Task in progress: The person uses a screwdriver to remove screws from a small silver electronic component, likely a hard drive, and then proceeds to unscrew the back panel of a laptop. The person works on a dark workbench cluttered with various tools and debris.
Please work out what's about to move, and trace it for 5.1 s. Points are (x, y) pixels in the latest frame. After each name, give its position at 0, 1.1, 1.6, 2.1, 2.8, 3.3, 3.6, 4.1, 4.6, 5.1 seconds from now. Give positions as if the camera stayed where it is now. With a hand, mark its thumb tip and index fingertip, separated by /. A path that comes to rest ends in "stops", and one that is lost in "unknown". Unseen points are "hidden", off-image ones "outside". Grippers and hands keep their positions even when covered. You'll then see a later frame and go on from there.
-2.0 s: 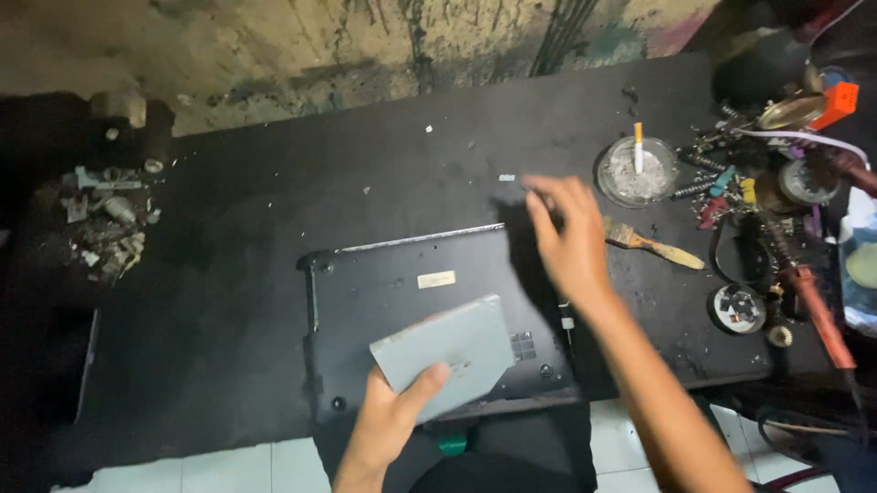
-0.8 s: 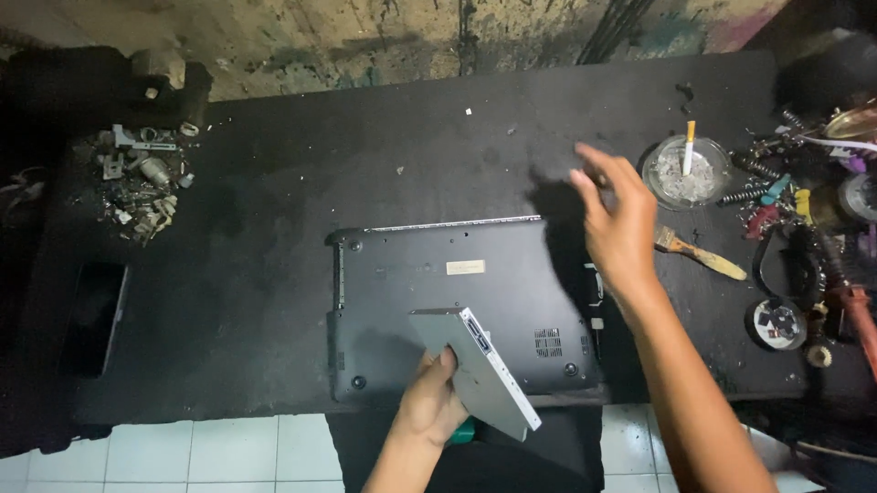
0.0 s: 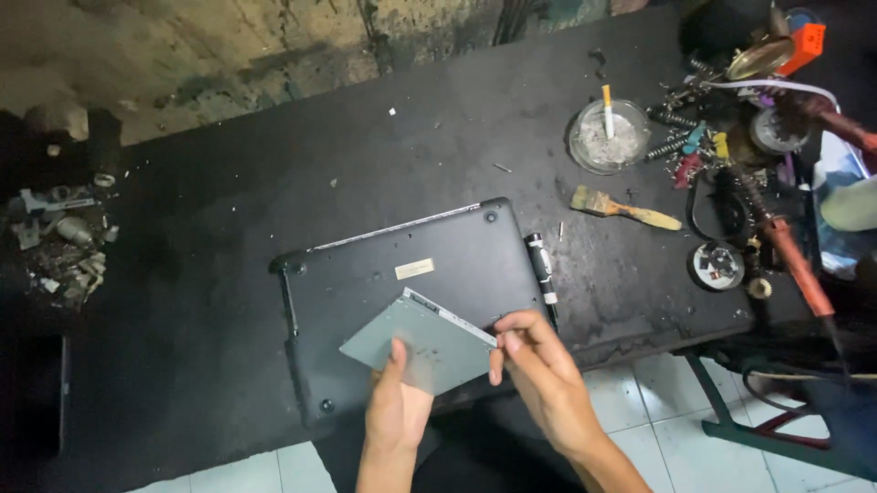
silver laptop optical drive: (422, 342) (471, 325) (459, 335) (460, 335) (462, 336) (466, 309) (420, 314) (425, 305) (430, 304) (434, 305)
black and silver screwdriver: (543, 271) (543, 271) (543, 271) (543, 271) (543, 271) (543, 271) (543, 271) (551, 247) (498, 120) (480, 120)
small metal bracket: hidden hidden (480, 334) (480, 333) (480, 333) hidden hidden hidden (405, 252) (411, 255)
left hand: (394, 342)/(404, 310) (486, 334)/(480, 323) (486, 343)/(479, 327) (483, 341)/(474, 329) (483, 339)/(476, 330) (472, 317)/(469, 309) (377, 291)/(384, 282) (388, 271)/(394, 266) (407, 262)/(402, 255) (410, 264)/(405, 264)
right hand: (512, 339)/(495, 333) (573, 309)/(556, 287) (491, 345)/(486, 336) (487, 338)/(477, 330) (491, 337)/(489, 330) (559, 275)/(542, 262) (534, 273)/(560, 281) (552, 257)/(567, 264) (489, 127)/(544, 88) (471, 134)/(514, 92)

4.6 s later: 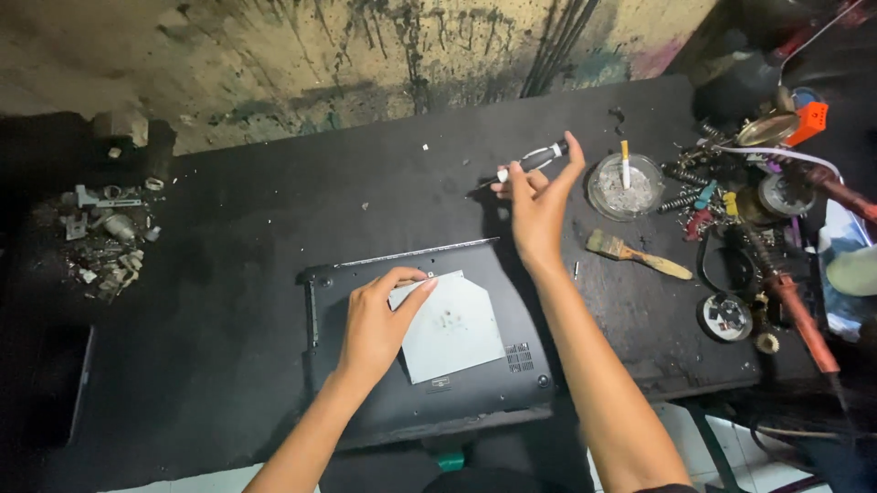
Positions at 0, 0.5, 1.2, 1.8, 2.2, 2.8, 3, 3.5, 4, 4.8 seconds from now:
black and silver screwdriver: (530, 162) (514, 162) (523, 161) (486, 246) (484, 246) (496, 267) (496, 265) (489, 266) (487, 267) (612, 299)
small metal bracket: (430, 274) (435, 278) (447, 292) hidden hidden hidden hidden hidden hidden hidden
left hand: (433, 283)/(427, 277) (434, 286)/(428, 286) (439, 295)/(436, 292) (440, 291)/(440, 278) (439, 287)/(441, 284) (435, 287)/(437, 288) (435, 286)/(435, 287) (433, 286)/(431, 287) (430, 286)/(428, 283) (410, 270)/(418, 282)
right hand: (517, 167)/(571, 137) (500, 172)/(543, 139) (513, 165)/(563, 137) (485, 250)/(516, 214) (482, 254)/(519, 213) (480, 280)/(543, 239) (481, 278)/(544, 237) (470, 281)/(534, 239) (480, 264)/(506, 244) (595, 297)/(629, 272)

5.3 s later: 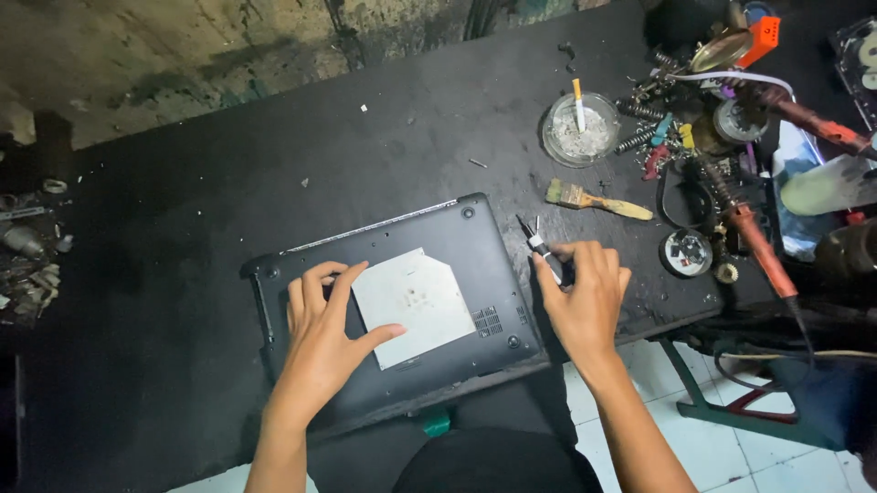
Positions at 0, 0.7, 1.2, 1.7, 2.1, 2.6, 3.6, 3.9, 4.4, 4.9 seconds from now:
silver laptop optical drive: (414, 307) (401, 311) (430, 313) (430, 339) (429, 344) (433, 342) (447, 328) (444, 329) (435, 330) (425, 334)
black and silver screwdriver: (544, 253) (542, 260) (542, 260) (542, 260) (542, 260) (542, 260) (550, 263) (565, 260) (616, 316) (515, 338)
small metal bracket: hidden (409, 272) (421, 295) (435, 323) (449, 349) (447, 351) (442, 344) (442, 344) (441, 337) (446, 334)
left hand: (401, 330)/(367, 269) (401, 334)/(369, 273) (421, 325)/(418, 314) (447, 355)/(431, 331) (448, 360)/(440, 346) (448, 361)/(437, 345) (444, 349)/(437, 337) (443, 348)/(435, 337) (444, 339)/(435, 331) (442, 339)/(435, 329)
right hand: (537, 260)/(553, 256) (421, 276)/(413, 272) (475, 308)/(474, 304) (459, 339)/(452, 336) (456, 350)/(456, 337) (461, 349)/(454, 343) (543, 283)/(571, 271) (564, 274)/(577, 267) (612, 331)/(660, 284) (509, 367)/(565, 356)

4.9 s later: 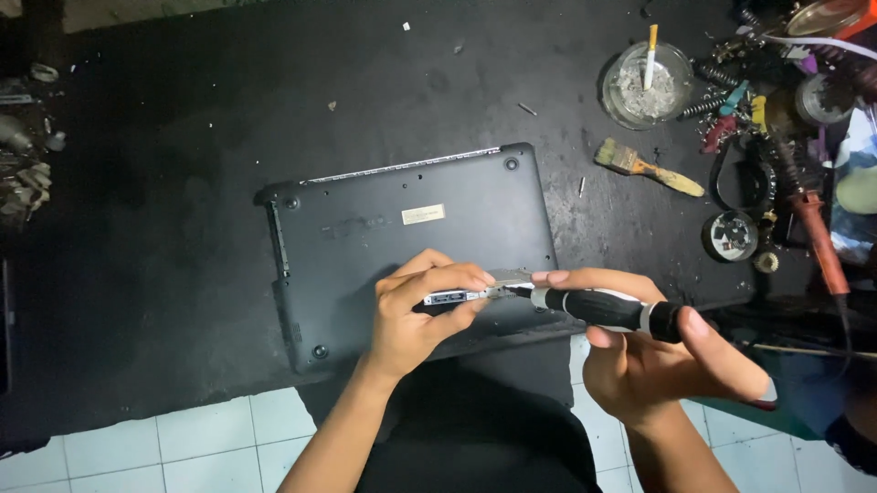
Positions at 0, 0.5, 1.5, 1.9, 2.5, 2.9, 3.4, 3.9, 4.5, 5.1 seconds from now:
black and silver screwdriver: (600, 308) (584, 313) (553, 288) (578, 307) (554, 285) (538, 283) (551, 281) (546, 279) (549, 295) (556, 291)
right hand: (599, 340)/(676, 336) (588, 342)/(658, 339) (503, 326)/(608, 302) (566, 311)/(527, 288) (509, 323)/(598, 287) (522, 316)/(572, 282) (519, 302)/(587, 284) (546, 304)/(580, 272) (573, 305)/(511, 292) (564, 300)/(518, 284)

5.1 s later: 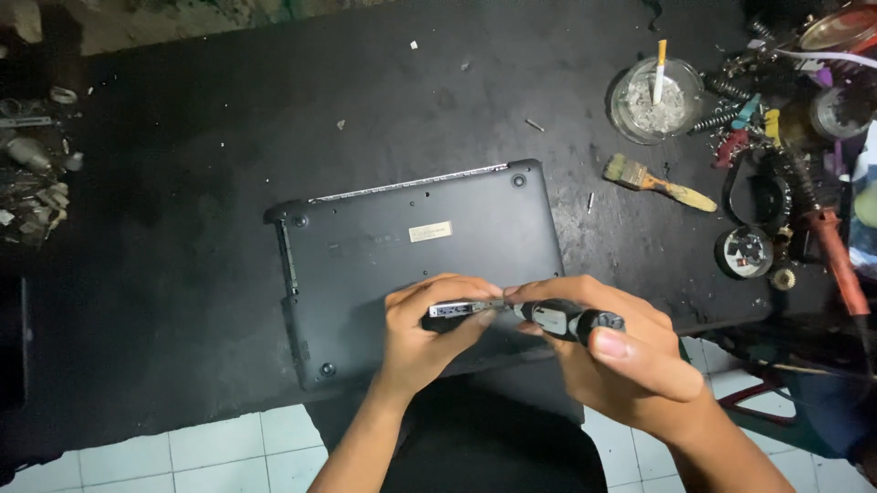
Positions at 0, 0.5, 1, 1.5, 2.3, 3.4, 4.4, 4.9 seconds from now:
silver laptop optical drive: (474, 307) (475, 314) (474, 312) (475, 313) (473, 311) (515, 402) (491, 395) (480, 330)
black and silver screwdriver: (563, 319) (568, 328) (569, 321) (567, 321) (566, 316) (657, 472) (614, 433) (506, 417)
left hand: (495, 311)/(488, 298) (506, 324)/(497, 302) (503, 324)/(493, 301) (500, 325)/(491, 304) (502, 322)/(488, 305) (453, 377)/(452, 361) (477, 429)/(471, 383) (481, 343)/(480, 332)
right hand: (571, 327)/(524, 309) (556, 334)/(527, 312) (540, 333)/(524, 302) (550, 326)/(528, 310) (590, 320)/(531, 314) (560, 455)/(575, 424) (570, 399)/(544, 374) (510, 353)/(494, 336)

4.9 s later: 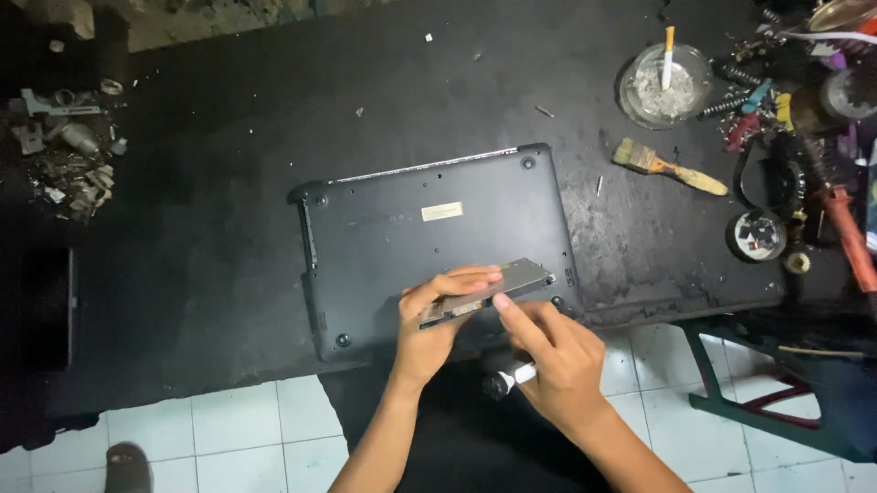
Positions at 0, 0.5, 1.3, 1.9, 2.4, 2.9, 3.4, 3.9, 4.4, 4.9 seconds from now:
silver laptop optical drive: (486, 292) (483, 292) (485, 311) (493, 312) (504, 306) (502, 288) stops
black and silver screwdriver: (511, 378) (521, 376) (581, 428) (594, 289) (602, 284) (608, 288) stops
left hand: (487, 304)/(486, 293) (481, 301)/(481, 292) (477, 327)/(477, 316) (495, 345)/(487, 322) (499, 338)/(486, 292) (480, 333)/(440, 246) (486, 332)/(444, 256) (459, 344)/(442, 250) stops
right hand: (516, 321)/(500, 299) (528, 316)/(502, 298) (546, 360)/(533, 351) (563, 348)/(538, 300) (557, 330)/(543, 294) (579, 321)/(551, 286) (568, 318)/(550, 298) (577, 324)/(542, 295) (583, 324)/(549, 291) (577, 328)/(547, 299)

